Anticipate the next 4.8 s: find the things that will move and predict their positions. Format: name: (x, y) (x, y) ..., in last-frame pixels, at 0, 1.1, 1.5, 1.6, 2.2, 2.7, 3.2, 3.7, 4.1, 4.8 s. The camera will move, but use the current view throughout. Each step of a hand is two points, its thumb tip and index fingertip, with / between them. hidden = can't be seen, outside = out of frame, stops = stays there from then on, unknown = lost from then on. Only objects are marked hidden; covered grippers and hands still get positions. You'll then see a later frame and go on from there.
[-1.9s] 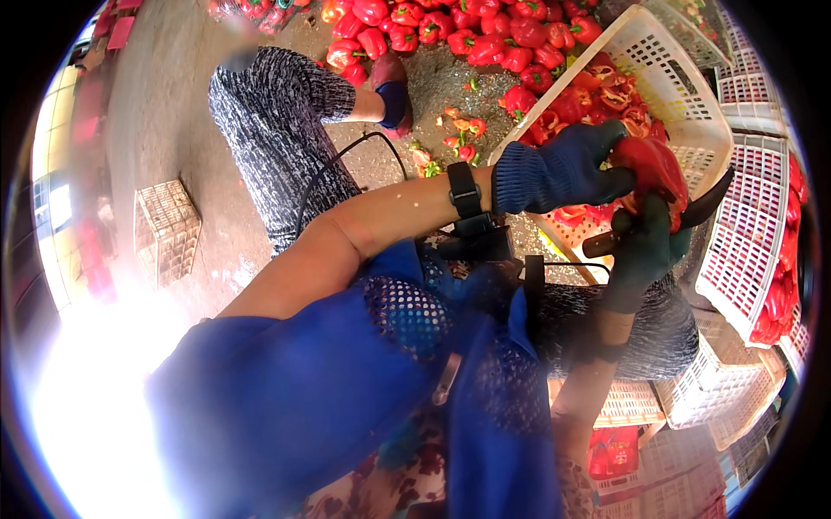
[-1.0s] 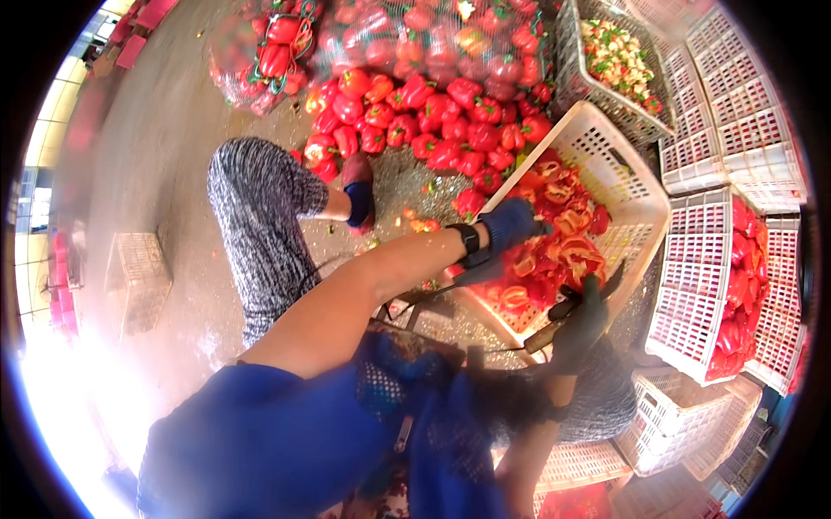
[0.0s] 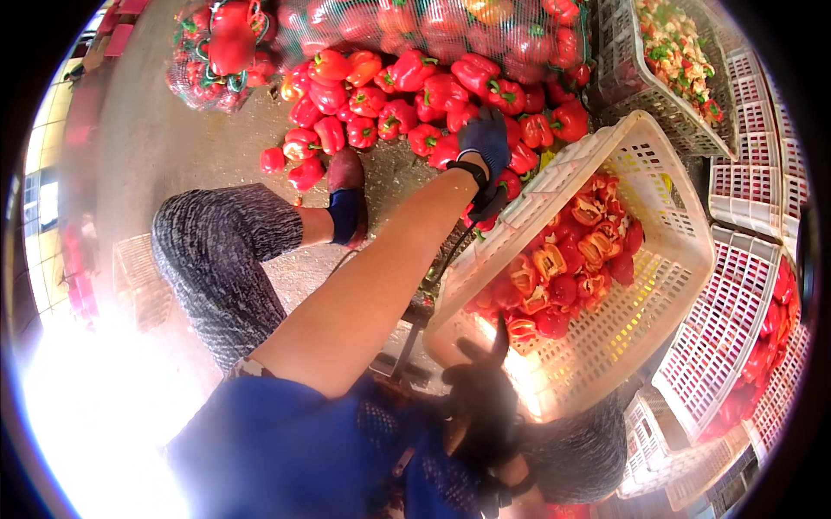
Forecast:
curved knife with wooden handle: (491, 370) (575, 417) (549, 439) (545, 446) (530, 422) (532, 442) (555, 427) (578, 412) (580, 394) (575, 387)
red bell pepper: (488, 130) outside outside outside outside outside outside (479, 516) (486, 459) hidden
left hand: (503, 148)/(489, 116) (528, 395)/(557, 327) (508, 457)/(553, 350) (498, 466)/(547, 361) (501, 387)/(524, 345) (507, 424)/(571, 377) (552, 385)/(559, 349) (516, 409)/(548, 376) (517, 320)/(514, 290) (685, 129)/(671, 113)
right hand: (478, 369)/(467, 348) (575, 417)/(556, 388) (540, 457)/(593, 408) (537, 468)/(587, 408) (557, 418)/(526, 393) (568, 413)/(547, 402) (553, 401)/(589, 389) (564, 400)/(567, 377) (555, 384)/(572, 363) (601, 374)/(583, 346)

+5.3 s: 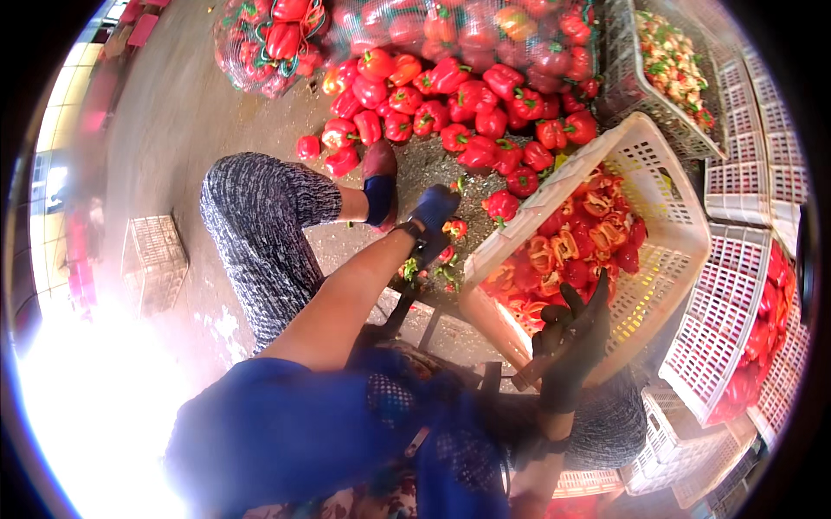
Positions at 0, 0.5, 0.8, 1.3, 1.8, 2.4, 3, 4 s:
curved knife with wooden handle: (569, 335) (554, 316) (561, 308) (597, 330) (568, 383) (581, 360) (588, 364) (571, 363)
red bell pepper: (478, 153) (480, 153) (506, 177) (578, 304) (582, 326) (582, 314) (579, 333) (567, 322)
left hand: (464, 195)/(456, 191) (494, 169)/(488, 137) (498, 168)/(509, 171) (575, 272)/(593, 253) (559, 331)/(586, 265) (554, 306)/(574, 285) (550, 321)/(572, 292) (545, 310)/(566, 291)
right hand: (611, 305)/(605, 278) (583, 276)/(581, 262) (562, 281)/(565, 265) (610, 317)/(590, 293) (610, 344)/(579, 337) (573, 366)/(596, 320) (626, 339)/(588, 331) (589, 344)/(561, 337)

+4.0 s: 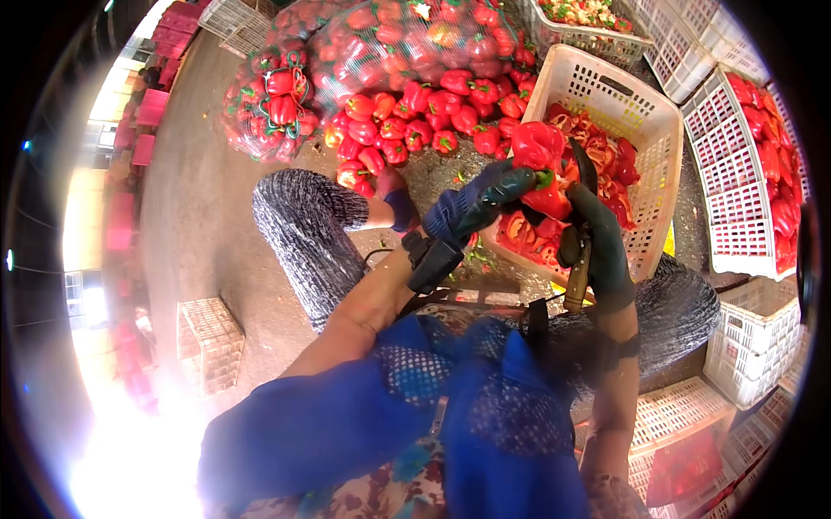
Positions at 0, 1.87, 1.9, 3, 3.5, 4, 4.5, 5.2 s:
curved knife with wooden handle: (584, 221) (606, 226) (604, 227) (605, 230) (614, 220) (612, 224) (587, 231) (564, 221)
red bell pepper: (543, 169) (571, 196) (569, 198) (588, 243) hidden hidden hidden hidden
left hand: (528, 178)/(547, 171) (560, 236)/(551, 217) (557, 241)/(552, 220) (575, 243)/(568, 251) (554, 126)/(568, 139) outside/(584, 6) (442, 229)/(437, 241) (506, 195)/(509, 176)
right hand: (585, 192)/(562, 204) (588, 209)/(583, 196) (587, 210)/(581, 198) (597, 224)/(588, 216) (609, 196)/(607, 180) (630, 197)/(615, 184) (597, 178)/(580, 172) (568, 164)/(561, 176)

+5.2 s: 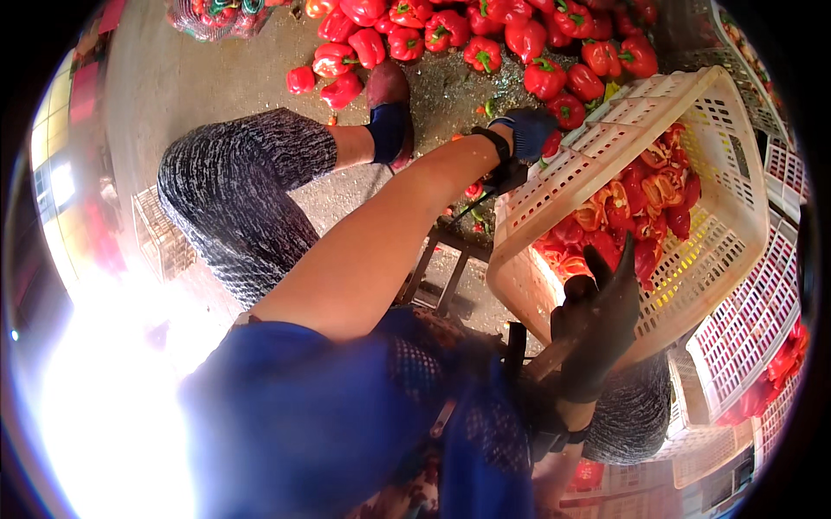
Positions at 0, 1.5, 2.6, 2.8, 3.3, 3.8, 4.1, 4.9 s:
curved knife with wooden handle: (591, 318) (616, 388) (644, 371) (634, 368) (649, 372) (660, 374) (623, 347) (551, 326)
red bell pepper: (548, 143) outside outside outside (518, 511) (653, 426) hidden hidden
pepper core with stem: hidden hidden hidden hidden hidden (574, 321) (637, 223) hidden
left hand: (535, 150)/(549, 127) (568, 406)/(630, 347) (598, 394)/(608, 377) (602, 354)/(591, 377) (568, 372)/(588, 364) (585, 314)/(599, 308) (655, 181)/(660, 197) (454, 124)/(457, 130)
right hand: (644, 269)/(624, 239) (650, 386)/(638, 346) (627, 366)/(657, 370) (606, 363)/(639, 370) (612, 358)/(634, 347) (683, 361)/(679, 339) (677, 350)/(690, 304) (544, 314)/(527, 300)

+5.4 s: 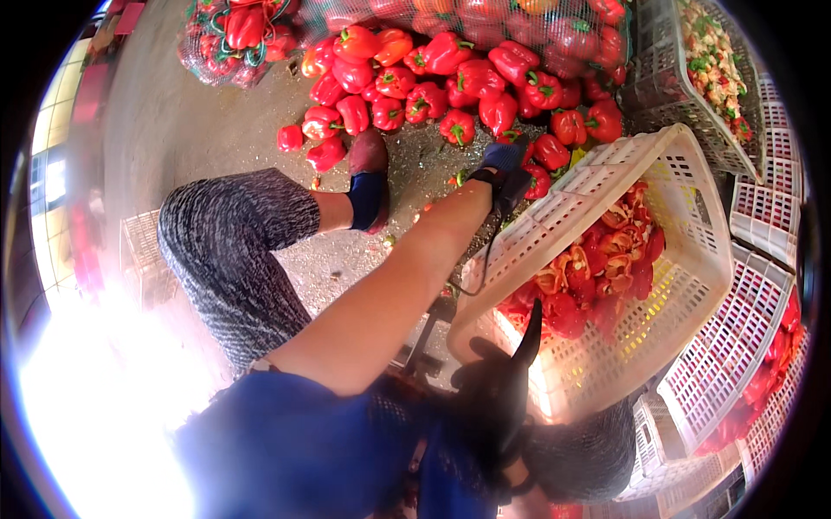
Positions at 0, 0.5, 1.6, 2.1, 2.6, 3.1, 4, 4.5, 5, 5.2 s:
curved knife with wooden handle: (517, 363) (526, 358) (581, 395) (601, 438) (544, 452) (599, 432) (597, 415) (592, 387) (576, 386) (559, 377)
red bell pepper: (517, 147) (508, 156) (562, 412) (529, 458) (567, 432) (583, 405) (570, 396) (583, 341) hidden hidden
left hand: (519, 162)/(519, 138) (497, 151)/(514, 148) (546, 409)/(585, 357) (495, 469)/(558, 438) (548, 435)/(619, 381) (567, 394)/(597, 359) (541, 410)/(556, 390) (585, 277)/(574, 283) (607, 118)/(604, 126) (515, 158)/(504, 154)
right hand: (453, 376)/(526, 323) (497, 359)/(506, 333) (567, 411)/(577, 388) (637, 433)/(612, 433) (598, 429)/(575, 420) (580, 415)/(620, 407) (592, 406)/(597, 381) (609, 378)/(602, 352) (616, 386)/(609, 343) (586, 371)/(555, 346)

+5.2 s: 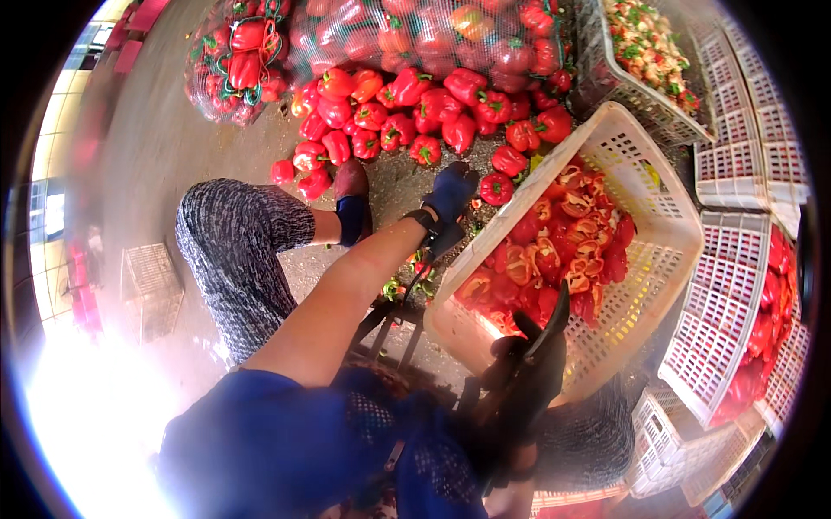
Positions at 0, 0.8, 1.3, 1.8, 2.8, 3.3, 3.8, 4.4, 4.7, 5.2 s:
curved knife with wooden handle: (535, 348) (534, 321) (507, 320) (522, 336) (551, 365) (565, 349) (543, 369) (575, 333) (580, 330) (563, 330)
red bell pepper: (509, 160) (473, 168) (456, 324) (492, 313) (524, 345) (516, 334) (496, 374) hidden hidden hidden
left hand: (480, 171)/(471, 170) (469, 163)/(472, 161) (399, 315)/(469, 267) (492, 334)/(509, 269) (493, 312)/(502, 290) (509, 342)/(509, 311) (476, 377)/(473, 367) (437, 239)/(431, 241) (591, 127)/(589, 127) (475, 196)/(464, 189)
right hand: (560, 336)/(527, 320) (536, 313)/(540, 277) (491, 342)/(515, 290) (505, 338)/(492, 309) (535, 349)/(541, 328) (528, 352)/(541, 333) (528, 360)/(519, 350) (601, 311)/(589, 285) (621, 305)/(617, 275) (601, 299)/(586, 269)

